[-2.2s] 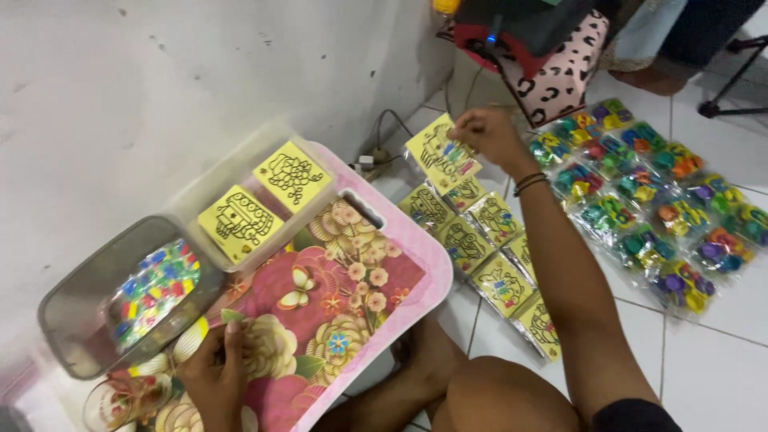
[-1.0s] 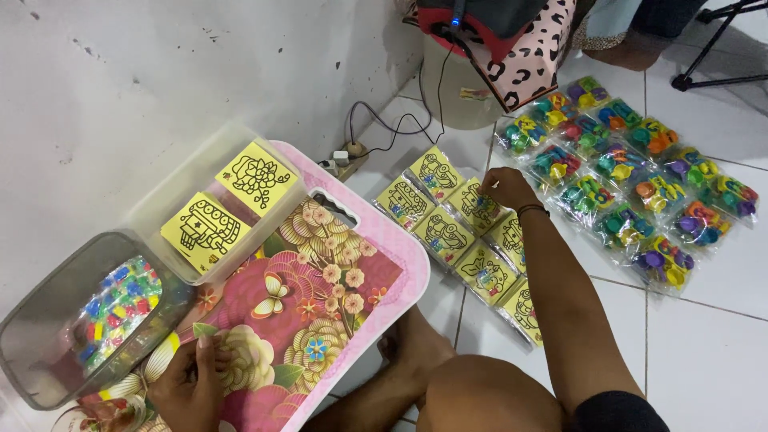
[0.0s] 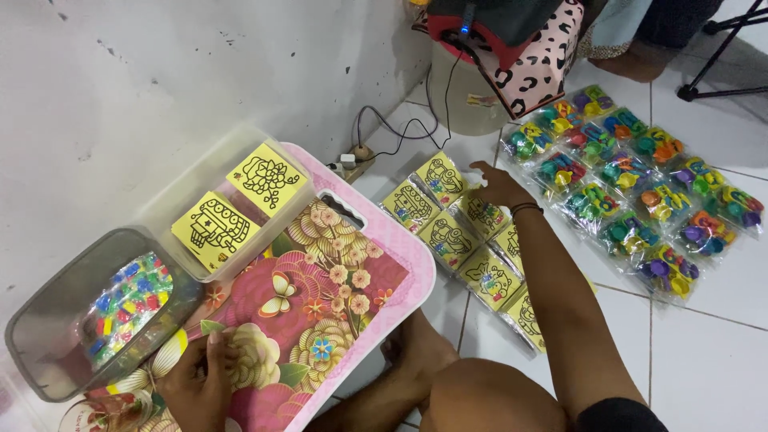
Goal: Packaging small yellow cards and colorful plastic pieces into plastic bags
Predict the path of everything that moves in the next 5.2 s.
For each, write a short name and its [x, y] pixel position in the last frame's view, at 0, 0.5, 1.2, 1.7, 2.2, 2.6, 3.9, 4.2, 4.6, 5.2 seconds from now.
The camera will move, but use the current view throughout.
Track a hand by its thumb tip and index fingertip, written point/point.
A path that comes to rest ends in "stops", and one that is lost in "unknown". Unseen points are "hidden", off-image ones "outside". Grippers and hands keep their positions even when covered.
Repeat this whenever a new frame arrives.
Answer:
clear plastic bag: hidden hidden outside outside outside outside [183, 347] [174, 355] [188, 349] [199, 346]
left hand: [214, 335]/[224, 340] [208, 336]/[223, 336] [212, 337]/[221, 348] [131, 398]/[160, 408] outside/[53, 421] outside/[63, 424] [207, 344]/[196, 336] [203, 350]/[173, 328] [209, 340]/[215, 340] [195, 346]/[203, 354]
right hand: [470, 195]/[469, 166] [413, 164]/[428, 177] [235, 341]/[258, 324] [218, 341]/[256, 323] [233, 321]/[252, 310] [242, 307]/[261, 304] [238, 301]/[234, 303] [237, 287]/[232, 291] [238, 295]/[229, 294] [232, 279]/[243, 285]

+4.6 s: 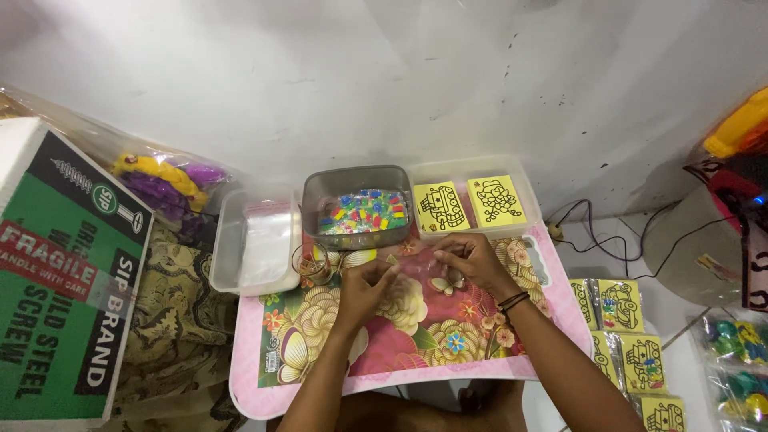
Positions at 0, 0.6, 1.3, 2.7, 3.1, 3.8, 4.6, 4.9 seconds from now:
clear plastic bag: [412, 262] [418, 265] [408, 272] [404, 257] [400, 268] [374, 258] [357, 257] [368, 265]
yellow card with tank drawing: [442, 206] [442, 206] [442, 206] [441, 205] [444, 197] [443, 190] [432, 209] [416, 223]
left hand: [402, 268]/[402, 271] [389, 265]/[386, 273] [394, 271]/[390, 286] [375, 262]/[390, 281] [376, 263]/[386, 288] [363, 266]/[381, 270] [362, 261]/[379, 269] [377, 266]/[386, 253]
right hand: [436, 256]/[430, 251] [442, 243]/[444, 252] [436, 257]/[430, 261] [440, 211]/[455, 187] [451, 191]/[448, 166] [463, 189]/[468, 158] [450, 211]/[466, 187] [445, 216]/[452, 199]

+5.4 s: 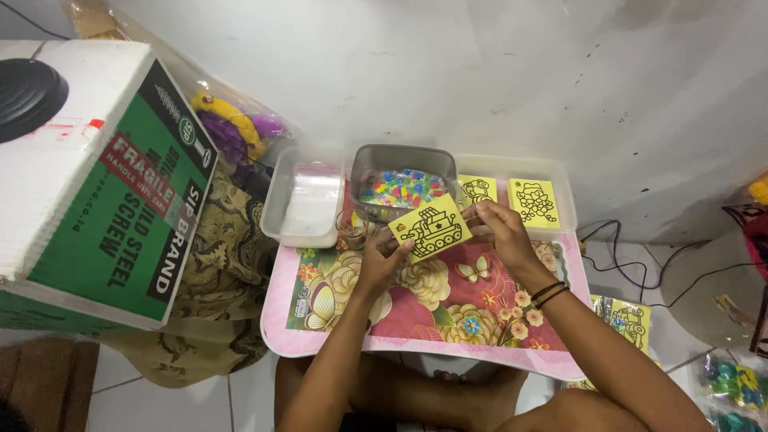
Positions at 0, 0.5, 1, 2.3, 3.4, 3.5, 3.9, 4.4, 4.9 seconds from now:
clear plastic bag: [430, 230] [419, 240] [425, 239] [422, 247] [416, 237] [413, 237] [413, 236] [415, 238] [423, 240]
yellow card with tank drawing: [430, 228] [413, 242] [416, 241] [419, 248] [410, 239] [407, 238] [404, 237] [406, 240] [416, 243]
small packet of colorful pieces: hidden hidden hidden [407, 179] [426, 174] [428, 176] [468, 184] [450, 209] [427, 223]
left hand: [416, 238]/[414, 227] [419, 244]/[412, 239] [420, 245]/[416, 239] [425, 251]/[420, 257] [415, 240]/[406, 238] [413, 239]/[403, 236] [410, 237]/[401, 234] [408, 244]/[403, 233] [420, 248]/[413, 240]
right hand: [477, 203]/[465, 210] [464, 209]/[446, 221] [467, 215]/[466, 220] [408, 176]/[412, 177] [427, 156]/[424, 157] [430, 159]/[425, 159] [481, 166]/[480, 168] [472, 194]/[465, 188] [456, 214]/[455, 208]

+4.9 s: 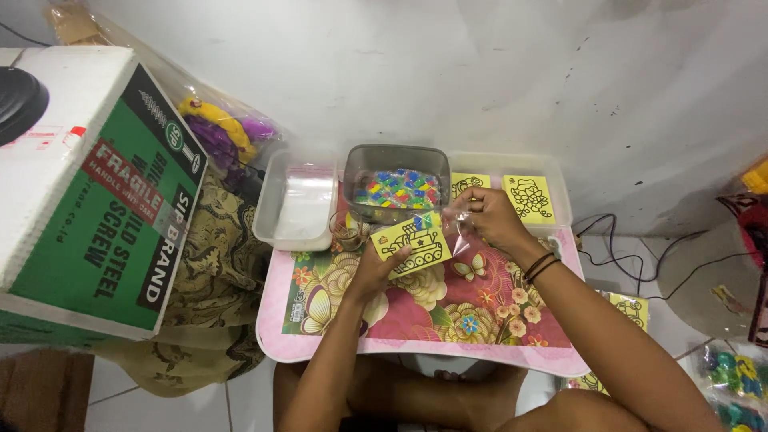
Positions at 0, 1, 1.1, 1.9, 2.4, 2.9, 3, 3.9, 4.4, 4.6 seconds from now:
clear plastic bag: [419, 240] [428, 255] [428, 256] [430, 254] [432, 255] [432, 255] [432, 254] [416, 235] [434, 227] [432, 235]
yellow card with tank drawing: [412, 244] [417, 256] [418, 257] [422, 257] [423, 256] [422, 256] [422, 255] [410, 237] [432, 227] [431, 235]
small packet of colorful pieces: [422, 223] [421, 236] [418, 238] [410, 240] [408, 242] [408, 242] [408, 241] [390, 225] hidden hidden
left hand: [416, 249]/[409, 241] [421, 246]/[418, 257] [421, 250]/[419, 261] [417, 248]/[420, 259] [416, 250]/[421, 257] [418, 247]/[424, 253] [417, 247]/[422, 255] [394, 231]/[403, 235] [392, 253]/[398, 249] [392, 258]/[395, 258]
right hand: [451, 213]/[450, 206] [433, 238]/[429, 234] [431, 238]/[430, 238] [429, 238]/[428, 237] [427, 240]/[435, 238] [426, 240]/[433, 238] [426, 239]/[432, 237] [452, 179]/[447, 172] [364, 252]/[355, 227] [349, 258]/[349, 229]

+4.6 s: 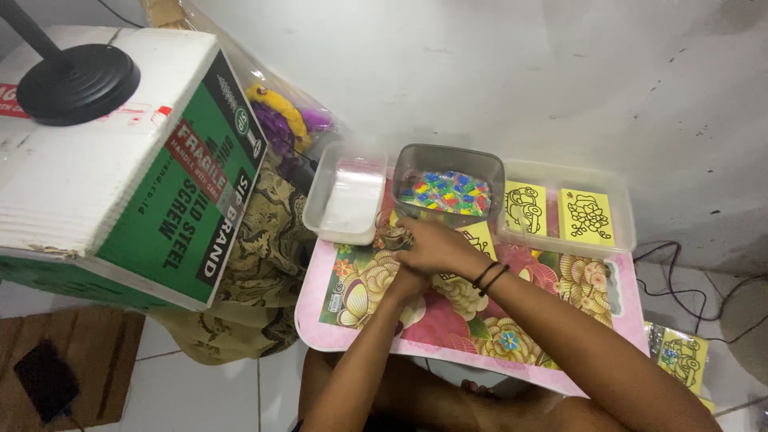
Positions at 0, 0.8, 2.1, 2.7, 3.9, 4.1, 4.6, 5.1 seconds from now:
clear plastic bag: [475, 241] [477, 245] [463, 246] stops
yellow card with tank drawing: [474, 241] [476, 247] [458, 248] stops
thin wooden stick: hidden [388, 237] [550, 187] [518, 238] [504, 241] hidden hidden hidden
left hand: [431, 260]/[434, 260] [433, 265]/[436, 250] [454, 236]/[458, 248] [438, 231]/[440, 241] [440, 231]/[442, 238] [442, 229]/[444, 239] [440, 230]/[445, 239] [442, 230]/[437, 242]
right hand: [394, 256]/[395, 226] [394, 242]/[391, 239] [534, 192]/[531, 186] [518, 247]/[516, 240] [505, 248]/[507, 241] [504, 274]/[504, 270] [485, 277]/[490, 272] [416, 361]/[418, 340]

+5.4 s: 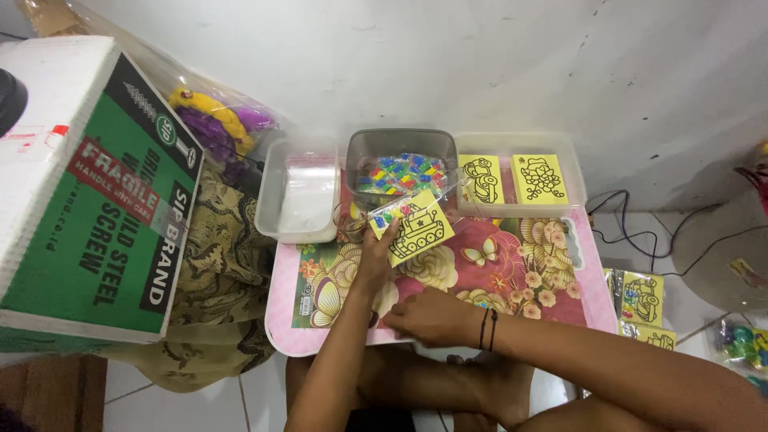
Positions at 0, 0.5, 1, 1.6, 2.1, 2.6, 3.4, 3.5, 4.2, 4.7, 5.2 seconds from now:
clear plastic bag: [418, 223] [419, 223] [418, 224] [417, 227] [418, 224] [419, 223] [423, 235] [422, 235] [413, 207] [419, 223] [419, 224]
left hand: [399, 212]/[402, 223] [398, 213]/[402, 226] [399, 213]/[403, 224] [393, 216]/[399, 223] [392, 216]/[401, 222] [394, 216]/[403, 220] [401, 226]/[408, 230] [400, 225]/[407, 229] [401, 226]/[412, 220] [413, 236]/[418, 222] [414, 235]/[421, 222]
right hand: [396, 336]/[398, 324] [427, 284]/[418, 276] [459, 259]/[454, 254] [467, 261]/[466, 254] [467, 259]/[467, 249] [483, 242]/[484, 239] [453, 230]/[464, 208] [447, 234]/[458, 208] [457, 209]/[451, 202] [453, 213]/[441, 210] [453, 208]/[445, 206]

